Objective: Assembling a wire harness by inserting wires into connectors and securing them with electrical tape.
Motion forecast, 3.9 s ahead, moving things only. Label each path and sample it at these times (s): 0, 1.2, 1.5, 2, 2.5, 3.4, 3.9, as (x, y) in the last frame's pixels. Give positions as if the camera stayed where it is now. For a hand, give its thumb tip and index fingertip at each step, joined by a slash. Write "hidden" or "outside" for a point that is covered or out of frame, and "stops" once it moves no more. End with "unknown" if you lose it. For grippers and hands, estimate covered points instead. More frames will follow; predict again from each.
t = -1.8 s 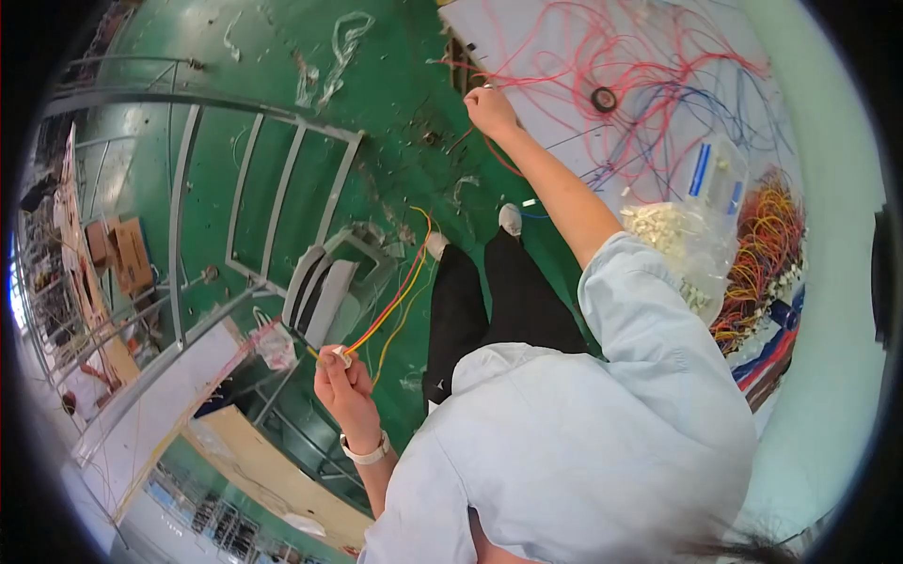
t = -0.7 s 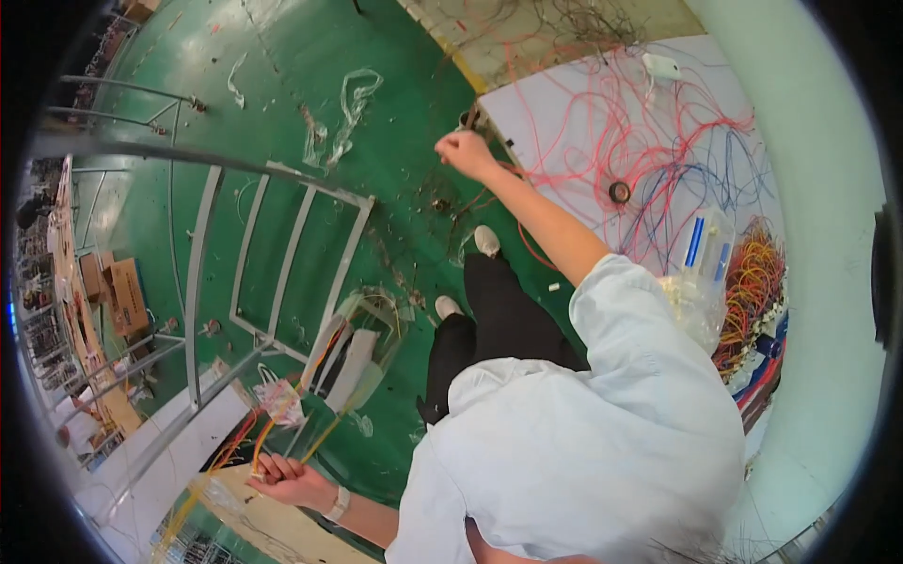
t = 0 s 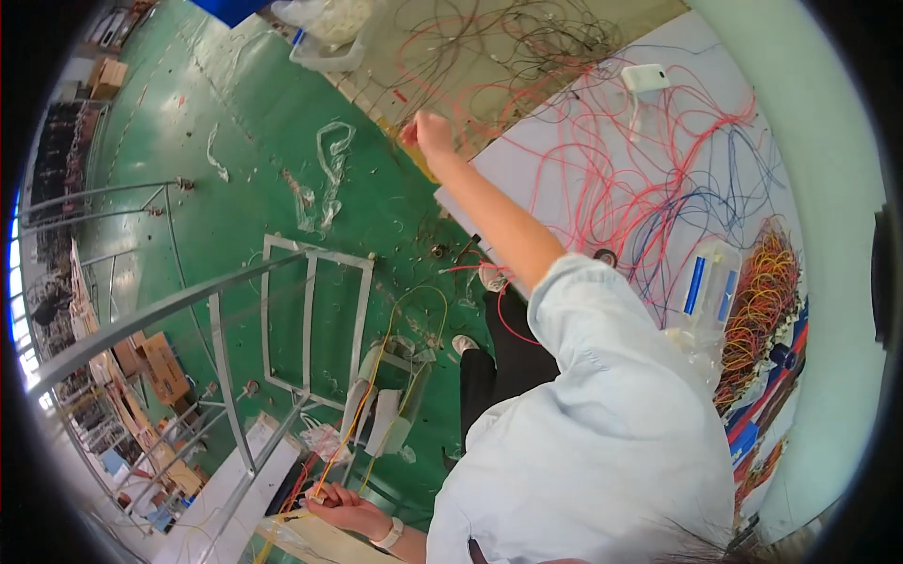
yellow and orange wire harness with white plug: (322, 486) (313, 486) (316, 467) (330, 435) (464, 273) (298, 432) (323, 461)
thin dark brown wire: (473, 63) (489, 67) (497, 9) (504, 132) (495, 216) (482, 29) outside
left hand: (302, 496)/(325, 498) (275, 485)/(295, 488) (279, 458)/(301, 461) (318, 422)/(323, 389) (480, 247)/(490, 259) (299, 401)/(304, 406) (327, 435)/(332, 433)
right hand: (416, 112)/(409, 127) (492, 61)/(492, 68) (516, 22)/(515, 20) (525, 122)/(511, 139) (507, 341)/(511, 334) outside outside

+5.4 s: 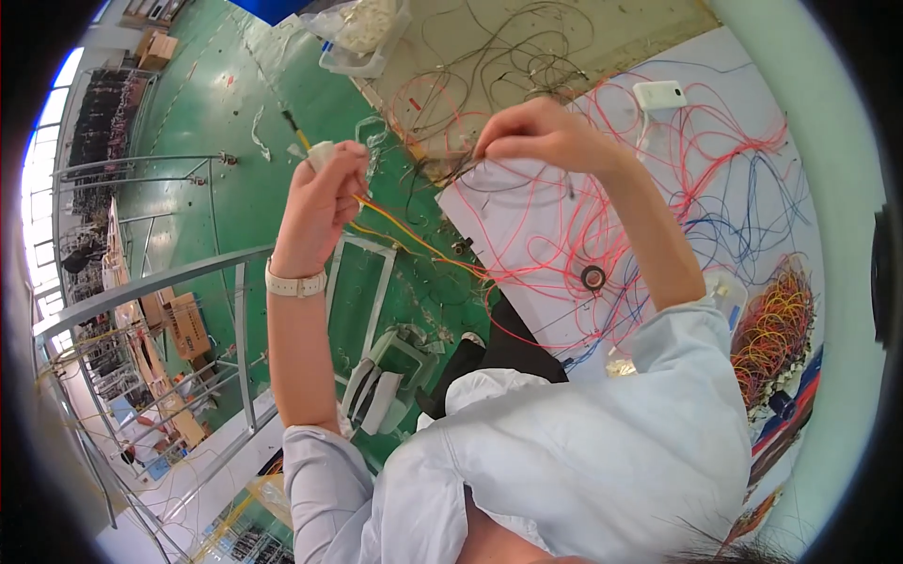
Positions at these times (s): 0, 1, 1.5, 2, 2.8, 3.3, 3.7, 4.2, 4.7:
yellow and orange wire harness with white plug: (346, 186) (311, 142) (273, 171) (313, 184) (398, 152) (423, 140) (323, 183) (164, 354) (385, 361)
thin dark brown wire: (451, 166) (393, 138) (406, 90) (396, 166) (444, 155) (458, 141) (446, 117) (322, 243) hidden
left hand: (341, 147)/(351, 159) (321, 98)/(326, 110) (276, 136)/(275, 156) (318, 141)/(319, 161) (424, 143)/(415, 145) (442, 136)/(423, 142) (326, 154)/(322, 169) (144, 333)/(150, 332) (412, 356)/(416, 331)
right hand: (500, 149)/(489, 147) (405, 145)/(418, 133) (541, 39)/(548, 50) (549, 66)/(554, 37) (450, 136)/(444, 131) (461, 136)/(459, 124) (487, 98)/(499, 90) (592, 51)/(614, 45) (545, 388)/(528, 390)

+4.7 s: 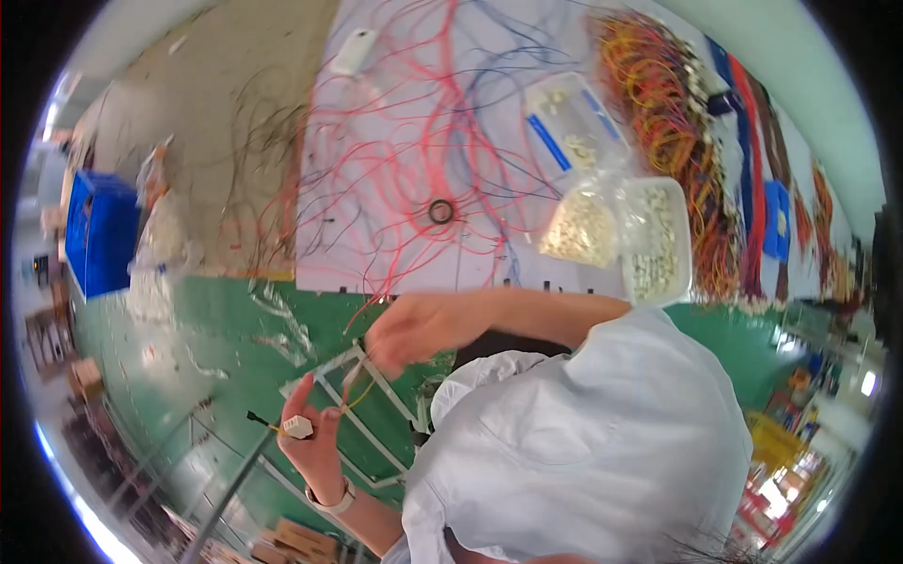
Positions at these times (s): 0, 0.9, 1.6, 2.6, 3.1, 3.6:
yellow and orange wire harness with white plug: (310, 423) (408, 290) (324, 382) (393, 514) (386, 527) (361, 534)
thin dark brown wire: hidden hidden (358, 358) (408, 499) (405, 515) (327, 532)
small narrow white connector: hidden (480, 194) (346, 347) (405, 501) (397, 514) (303, 537)
left hand: (325, 404)/(310, 385) (402, 288)/(413, 282) (330, 357)/(345, 348) (394, 507)/(401, 503) (389, 518)/(395, 518) (354, 530)/(346, 521)
right hand: (393, 336)/(398, 349) (486, 192)/(489, 187) (370, 320)/(356, 320) (414, 483)/(398, 493) (413, 501)/(407, 502) (370, 518)/(368, 512)

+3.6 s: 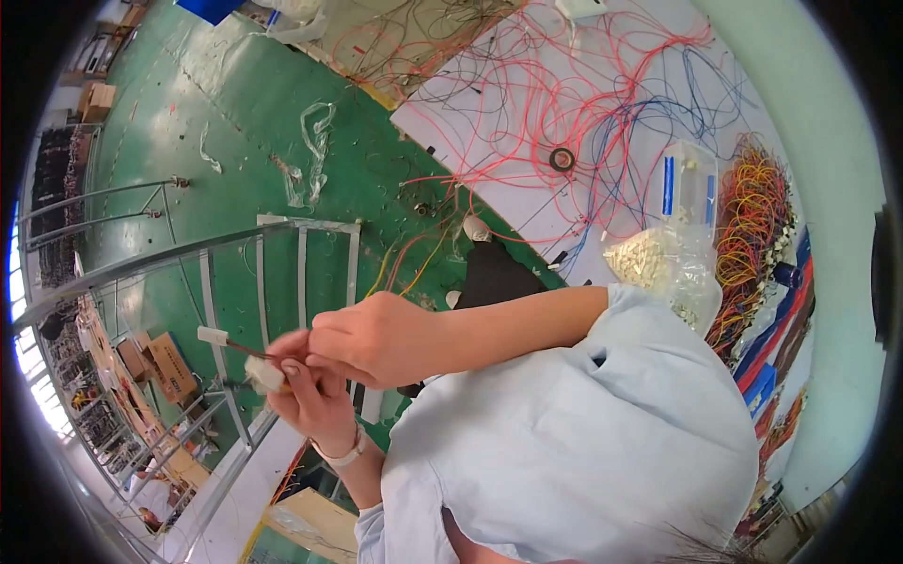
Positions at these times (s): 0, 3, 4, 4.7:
yellow and orange wire harness with white plug: (279, 381) (233, 470) (423, 465) (444, 460)
thin dark brown wire: (248, 348) hidden (364, 484) (393, 469)
small narrow white connector: (213, 336) hidden (340, 481) (361, 445)
left hand: (277, 369)/(273, 353) (228, 488)/(217, 478) (372, 464)/(395, 458) (398, 434)/(428, 451)
right hand: (326, 361)/(332, 351) (211, 183)/(195, 181) (422, 480)/(419, 461) (484, 499)/(488, 493)

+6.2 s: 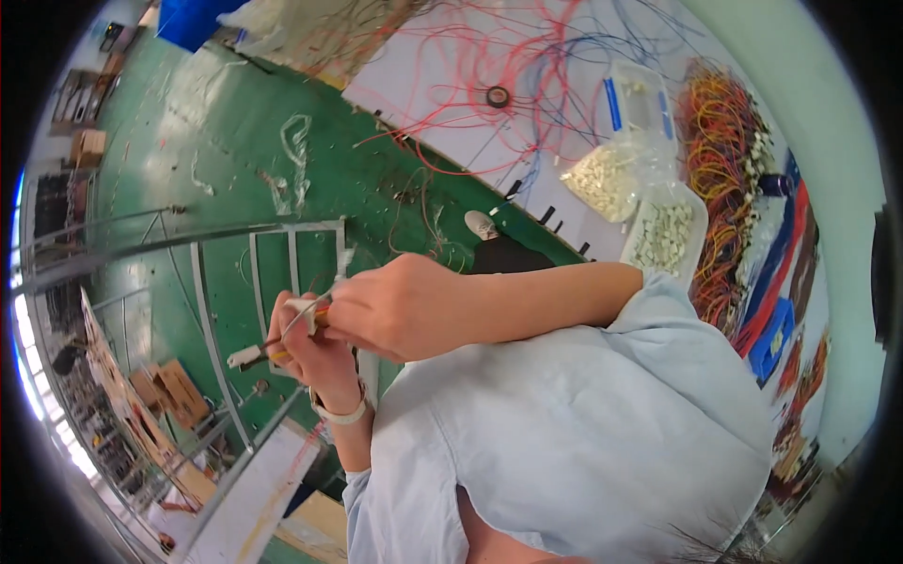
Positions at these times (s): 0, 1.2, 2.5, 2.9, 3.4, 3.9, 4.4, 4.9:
yellow and orange wire harness with white plug: (308, 319) (308, 296) (314, 361) (378, 300) (363, 310) (596, 259) (595, 262) (544, 272)
thin dark brown wire: (271, 344) (319, 294) (295, 391) (352, 340) (416, 283) (608, 281) (611, 276) (569, 279)
small narrow white connector: (244, 355) (240, 315) (269, 384) (281, 309) (429, 243) (580, 185) (568, 194) (497, 214)
white multi-pin connector housing: hidden hidden hidden hidden hidden (658, 227) (636, 230) (598, 236)
left hand: (285, 307)/(313, 314) (278, 288)/(310, 333) (303, 368)/(327, 371) (291, 315)/(320, 322) (324, 286)/(346, 304) (606, 238)/(580, 243) (598, 230)/(582, 259) (535, 240)/(534, 270)
right hand: (349, 338)/(346, 321) (385, 284)/(349, 272) (343, 349)/(355, 357) (400, 301)/(403, 300) (641, 224)/(639, 223) (654, 231)/(664, 229) (629, 114)/(630, 109) (640, 92)/(640, 91)

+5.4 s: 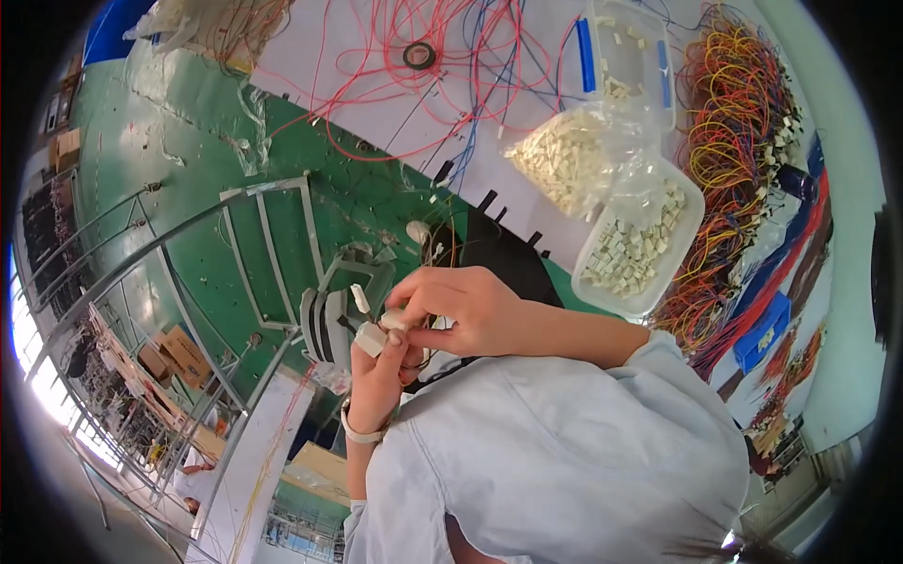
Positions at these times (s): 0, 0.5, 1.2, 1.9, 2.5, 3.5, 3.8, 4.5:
yellow and orange wire harness with white plug: (384, 350) (299, 405) (291, 303) (280, 295) (251, 226) (268, 208) (261, 212) (262, 216)
thin dark brown wire: (366, 391) (324, 397) (308, 306) (294, 284) hidden hidden hidden hidden
small narrow white connector: (360, 298) (262, 389) (259, 271) (252, 274) (241, 199) (267, 183) (256, 195) (238, 202)
white multi-pin connector housing: (394, 320) (299, 381) (288, 279) (273, 272) (263, 200) (276, 194) (274, 201) (276, 202)
left hand: (387, 323)/(404, 323) (290, 377)/(309, 385) (280, 278)/(297, 290) (268, 274)/(283, 278) (266, 203)/(266, 188) (285, 196)/(264, 190) (288, 200)/(266, 194) (289, 194)/(275, 193)
right hand: (409, 336)/(414, 320) (340, 206)/(343, 185) (389, 169)/(397, 167) (296, 165)/(306, 166) (252, 182)/(250, 185) (284, 177)/(291, 173) (283, 184)/(289, 181) (291, 188)/(302, 186)

